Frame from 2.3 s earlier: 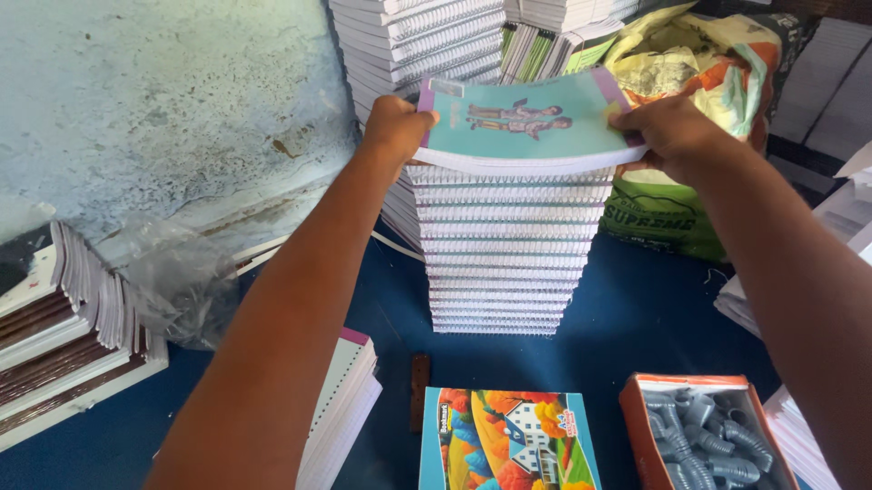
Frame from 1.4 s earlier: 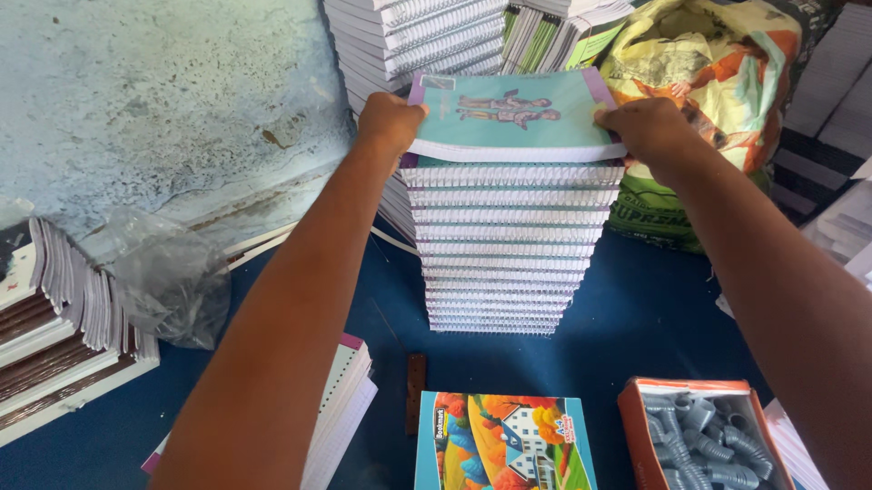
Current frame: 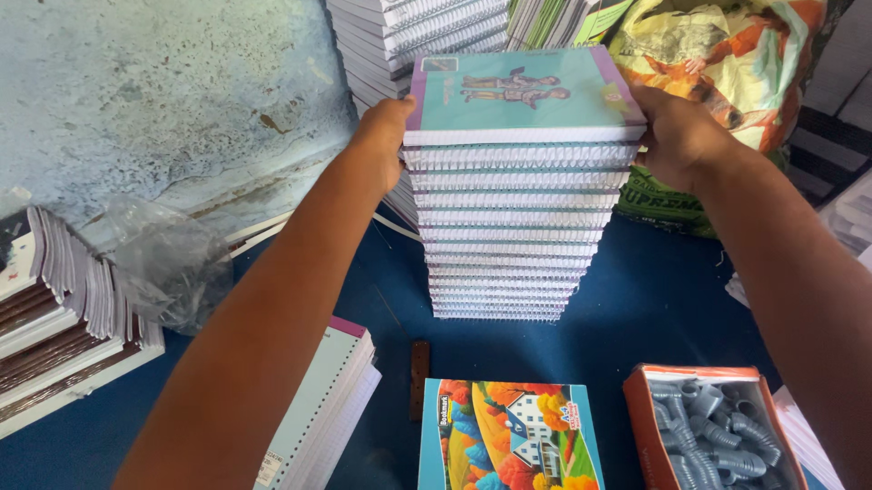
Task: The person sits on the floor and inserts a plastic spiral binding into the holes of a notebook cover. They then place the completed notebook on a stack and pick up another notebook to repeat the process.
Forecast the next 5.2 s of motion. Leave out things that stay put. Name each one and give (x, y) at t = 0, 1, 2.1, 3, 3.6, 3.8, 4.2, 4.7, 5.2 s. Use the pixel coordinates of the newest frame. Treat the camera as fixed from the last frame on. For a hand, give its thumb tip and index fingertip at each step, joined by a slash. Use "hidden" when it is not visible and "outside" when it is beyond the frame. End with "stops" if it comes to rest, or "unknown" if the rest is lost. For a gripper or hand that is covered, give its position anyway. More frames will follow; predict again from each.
purple-edged punched notebook with a house picture: (308, 395) (308, 395) (308, 395) (308, 395) (235, 460) (230, 463) (213, 471) (199, 463) (215, 435)
left hand: (409, 99)/(417, 109) (438, 207)/(402, 165) (497, 474)/(495, 453) (330, 376)/(320, 355) (332, 378)/(317, 366) (335, 380)/(317, 368) (339, 384)/(320, 372) stops
right hand: (638, 84)/(607, 97) (707, 166)/(667, 179) (529, 432)/(524, 428) (524, 433)/(523, 423) (526, 427)/(525, 420) (518, 422)/(518, 421) (410, 383)/(403, 378) (367, 350)/(377, 314) (370, 357)/(369, 327)

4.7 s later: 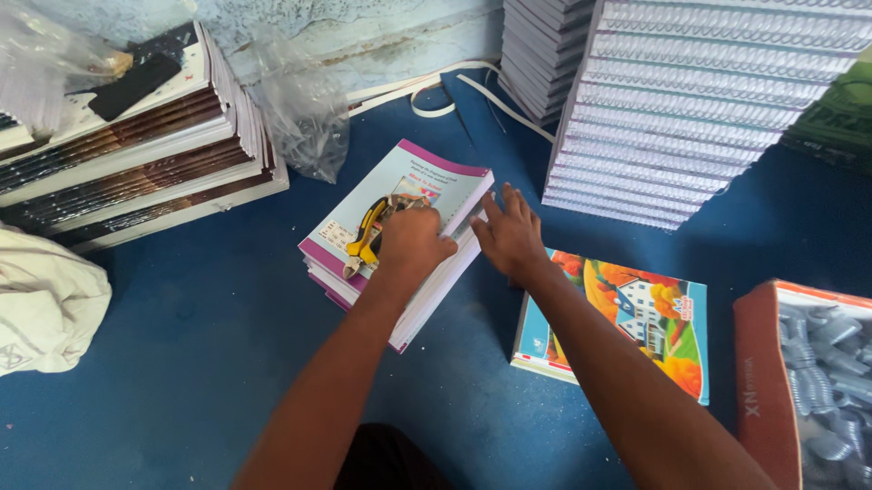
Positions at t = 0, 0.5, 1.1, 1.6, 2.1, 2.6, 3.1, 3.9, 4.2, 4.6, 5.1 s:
purple-edged punched notebook with a house picture: (396, 218) (394, 216) (390, 216) (390, 215) (401, 222) (455, 225) (596, 279) (760, 315) (802, 315) (777, 352) (746, 354)
yellow and black cutting pliers: (368, 235) (368, 235) (368, 235) (368, 235) (385, 218) (372, 217) (390, 222) (367, 241) stops
left hand: (451, 242)/(433, 231) (452, 242)/(433, 231) (450, 243)/(432, 233) (459, 246)/(432, 235) (400, 240)/(370, 196) (383, 235)/(361, 202) (399, 237)/(385, 205) (686, 315)/(655, 281) (613, 229)/(643, 251) (618, 218)/(634, 262) (636, 278)/(624, 258)
right hand: (474, 221)/(486, 191) (472, 231)/(472, 206) (469, 219)/(491, 206) (456, 205)/(454, 216) (440, 227)/(461, 212) (501, 240)/(511, 220) (628, 304)/(634, 284) (768, 304)/(770, 261) (792, 299)/(805, 243) (762, 359)/(719, 290) (724, 419)/(722, 354)

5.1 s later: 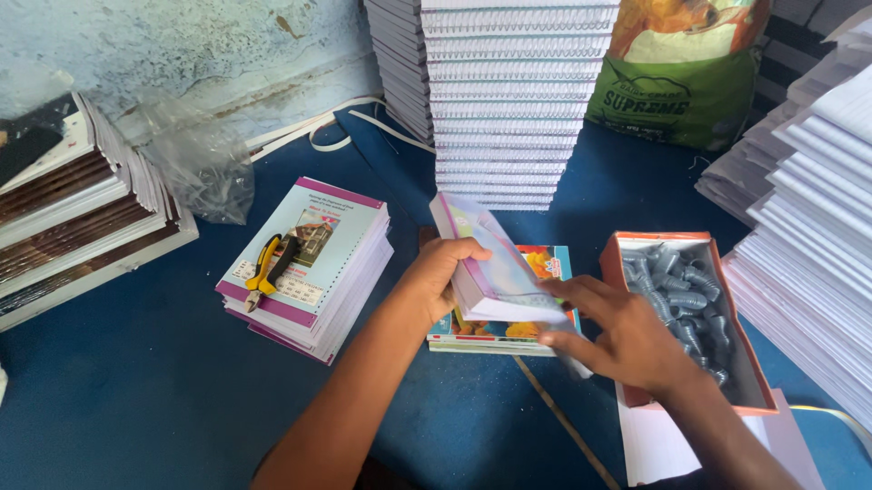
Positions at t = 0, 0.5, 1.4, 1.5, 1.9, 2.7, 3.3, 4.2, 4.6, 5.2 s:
purple-edged punched notebook with a house picture: (501, 268) (514, 255) (524, 253) (527, 255) (529, 268) (528, 264) (524, 263) (513, 295) stops
left hand: (483, 249)/(482, 237) (487, 241)/(503, 227) (451, 278)/(451, 253) (453, 280)/(450, 255) (458, 288)/(437, 247) (455, 272)/(441, 247) (454, 277)/(440, 254) (456, 292)/(454, 290) (451, 295)/(441, 292) (458, 297)/(456, 279)
right hand: (555, 338)/(554, 293) (570, 278)/(531, 301) (580, 273)/(584, 254) (580, 280)/(583, 259) (599, 288)/(592, 250) (579, 275)/(588, 249) (575, 283)/(579, 261) (565, 291)/(567, 283) (562, 293)/(572, 283) (554, 297)/(564, 277)

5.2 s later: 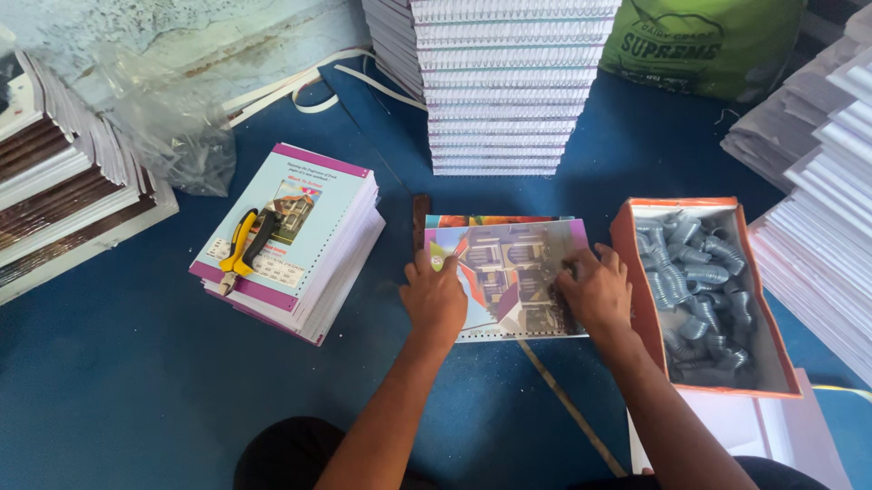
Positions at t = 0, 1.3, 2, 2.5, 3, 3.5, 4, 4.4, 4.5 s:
clear plastic spiral coil: hidden hidden hidden (547, 340) (483, 356) (472, 370) (474, 370) (495, 361) (495, 361)
left hand: (455, 279)/(452, 259) (495, 287)/(488, 264) (467, 306)/(468, 284) (499, 341)/(498, 308) (499, 374)/(497, 340) (477, 377)/(469, 361) (485, 385)/(478, 364) (459, 374)/(454, 359) (456, 371)/(450, 361)
right hand: (559, 277)/(570, 255) (657, 344)/(664, 319) (675, 318)/(682, 317) (590, 341)/(581, 331) (520, 372)/(507, 361) (502, 391)/(494, 382) (504, 380)/(501, 383) (547, 353)/(543, 357) (556, 347)/(553, 359)

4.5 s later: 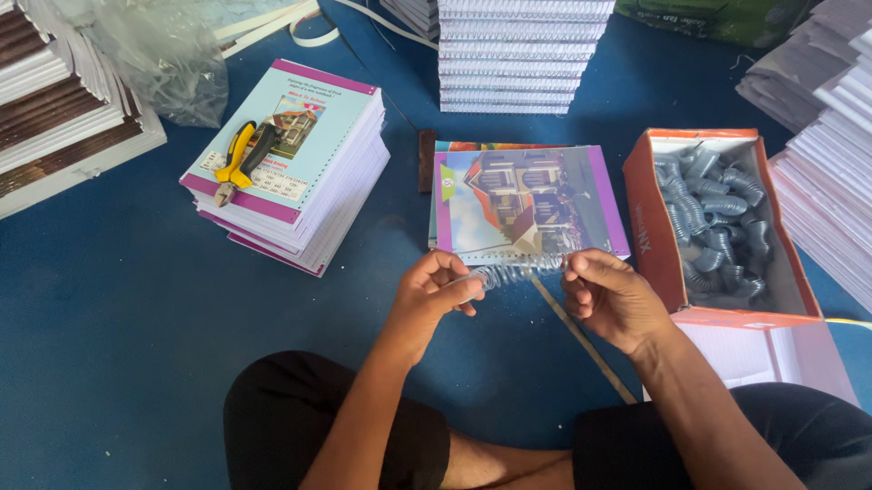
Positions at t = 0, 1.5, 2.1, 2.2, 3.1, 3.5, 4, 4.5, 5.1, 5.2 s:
clear plastic spiral coil: (515, 272) (468, 222) (458, 231) (450, 235) (475, 241) (453, 229) (451, 231) (500, 251) (492, 281) (498, 274)
left hand: (475, 281)/(468, 274) (297, 236)/(305, 232) (249, 249)/(258, 243) (238, 251)/(246, 249) (447, 246)/(461, 252) (430, 237)/(447, 245) (429, 235)/(444, 245) (486, 270)/(485, 262) (511, 286)/(502, 261) (514, 289)/(490, 253)
right hand: (579, 258)/(575, 272) (677, 207)/(675, 220) (694, 218)/(695, 225) (708, 219)/(708, 224) (561, 234)/(546, 237) (532, 259)/(534, 243) (544, 247)/(544, 244) (504, 286)/(491, 263) (514, 273)/(511, 259) (538, 259)/(532, 252)

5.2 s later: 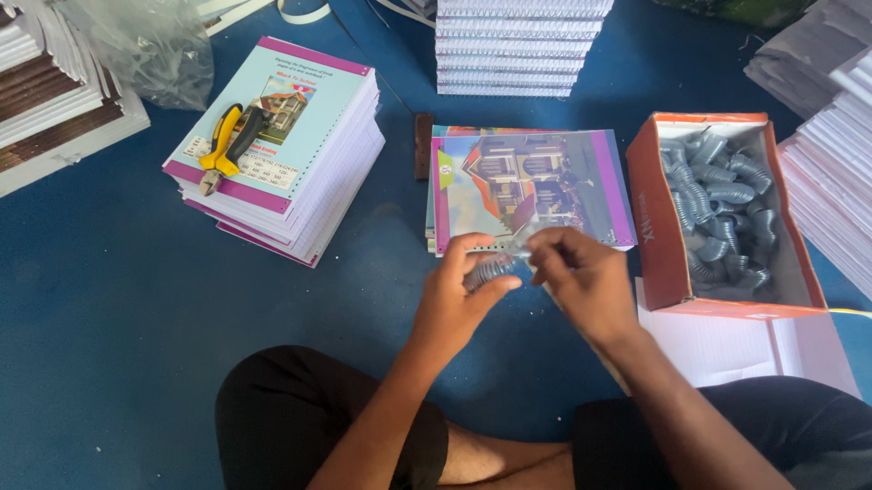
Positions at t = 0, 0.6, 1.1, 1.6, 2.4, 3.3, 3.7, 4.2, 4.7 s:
clear plastic spiral coil: (496, 265) (535, 246) (506, 205) (502, 200) (513, 241) (511, 246) (512, 249) (525, 241) (653, 185)
left hand: (513, 282)/(488, 244) (484, 261)/(487, 272) (363, 227)/(374, 232) (318, 221)/(325, 223) (499, 267)/(503, 253) (503, 266)/(475, 247) (502, 270)/(504, 259) (458, 253)/(472, 251) (394, 230)/(400, 234)
right hand: (538, 250)/(532, 243) (625, 201)/(616, 209) (662, 190)/(655, 194) (696, 184)/(689, 187) (533, 256)/(545, 230) (532, 261)/(535, 262) (534, 260)/(538, 262) (591, 229)/(583, 233) (672, 197)/(666, 208)

